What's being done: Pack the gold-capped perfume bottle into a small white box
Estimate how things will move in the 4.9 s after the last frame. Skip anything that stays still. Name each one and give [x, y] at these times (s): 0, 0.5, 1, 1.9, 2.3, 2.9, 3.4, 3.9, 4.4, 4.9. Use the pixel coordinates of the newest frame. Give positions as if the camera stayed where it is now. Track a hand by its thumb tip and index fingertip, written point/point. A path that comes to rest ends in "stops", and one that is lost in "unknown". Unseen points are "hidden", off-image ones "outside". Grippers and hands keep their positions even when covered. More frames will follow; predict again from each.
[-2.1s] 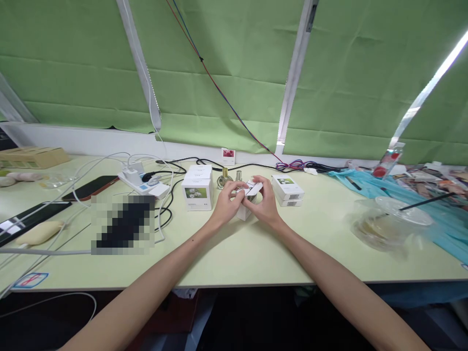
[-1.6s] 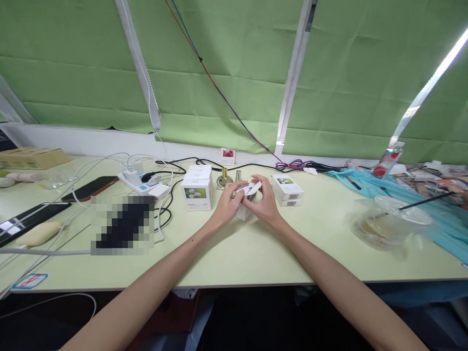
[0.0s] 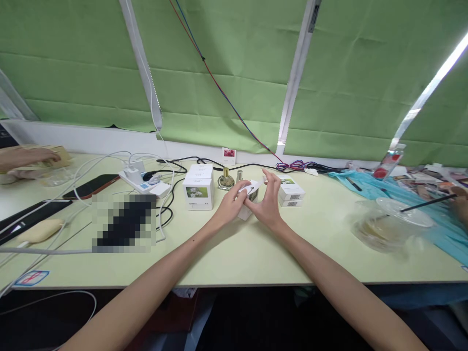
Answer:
right hand: [245, 195]/[261, 169] [246, 194]/[255, 176] [244, 195]/[250, 180] [244, 194]/[250, 184] [243, 194]/[250, 185] [244, 194]/[248, 186] stops

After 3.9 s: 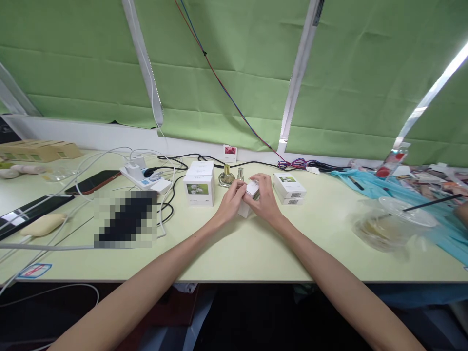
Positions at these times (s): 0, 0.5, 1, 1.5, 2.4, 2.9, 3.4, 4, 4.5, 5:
small white perfume box: hidden hidden [251, 196] [251, 196] [246, 196] [250, 187] [251, 180] [247, 175] stops
left hand: [247, 185]/[248, 189] [245, 185]/[247, 190] [244, 186]/[246, 189] [240, 186]/[245, 187] [241, 184]/[242, 187] [245, 200]/[244, 195] [247, 205]/[249, 204] stops
right hand: [245, 193]/[249, 181] [245, 192]/[248, 180] [244, 193]/[247, 180] [243, 193]/[245, 182] [243, 199]/[248, 177] [253, 193]/[266, 169] [261, 188]/[262, 169] [257, 180]/[251, 173] [254, 180]/[251, 167] [267, 182]/[266, 165]

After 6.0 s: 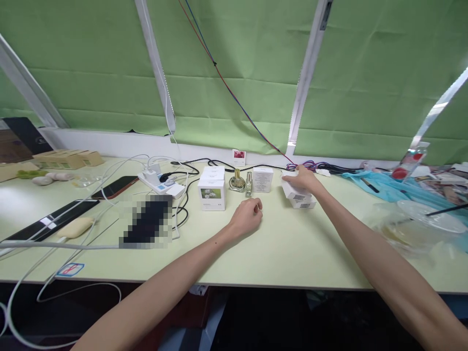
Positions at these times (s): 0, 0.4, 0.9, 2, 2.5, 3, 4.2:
small white perfume box: [296, 188] [276, 188] [268, 193] [273, 196] [277, 196] [278, 195] [274, 195]
left hand: [256, 213]/[261, 213] [256, 214]/[261, 216] [256, 202]/[256, 190] [263, 202]/[267, 197] [270, 211]/[278, 195] [271, 211]/[280, 197] [255, 197]/[256, 190]
right hand: [283, 178]/[295, 170] [270, 180]/[283, 170] [260, 194]/[273, 173] [265, 191]/[264, 172] [276, 181]/[270, 174] [283, 179]/[274, 172] [277, 181]/[270, 173]

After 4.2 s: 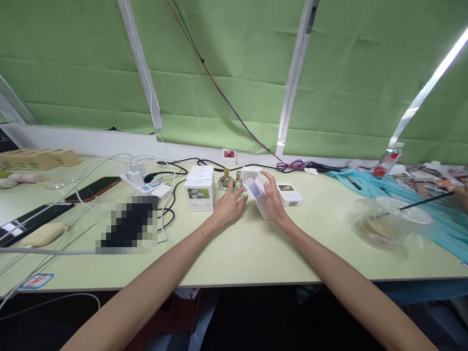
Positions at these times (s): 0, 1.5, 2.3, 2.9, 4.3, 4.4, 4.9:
round glass perfume bottle with pale metallic cap: [238, 180] [239, 190] [242, 194] [242, 193] [235, 187] [234, 185] [240, 188]
left hand: [245, 197]/[246, 190] [241, 198]/[238, 193] [232, 194]/[236, 178] [240, 195]/[240, 188] [238, 181]/[233, 189] [235, 179]/[231, 186] [240, 179]/[236, 187]
right hand: [265, 181]/[259, 173] [266, 181]/[261, 174] [265, 181]/[261, 173] [265, 181]/[261, 173] [259, 183]/[260, 171] [257, 184]/[259, 172] [250, 190]/[252, 176]

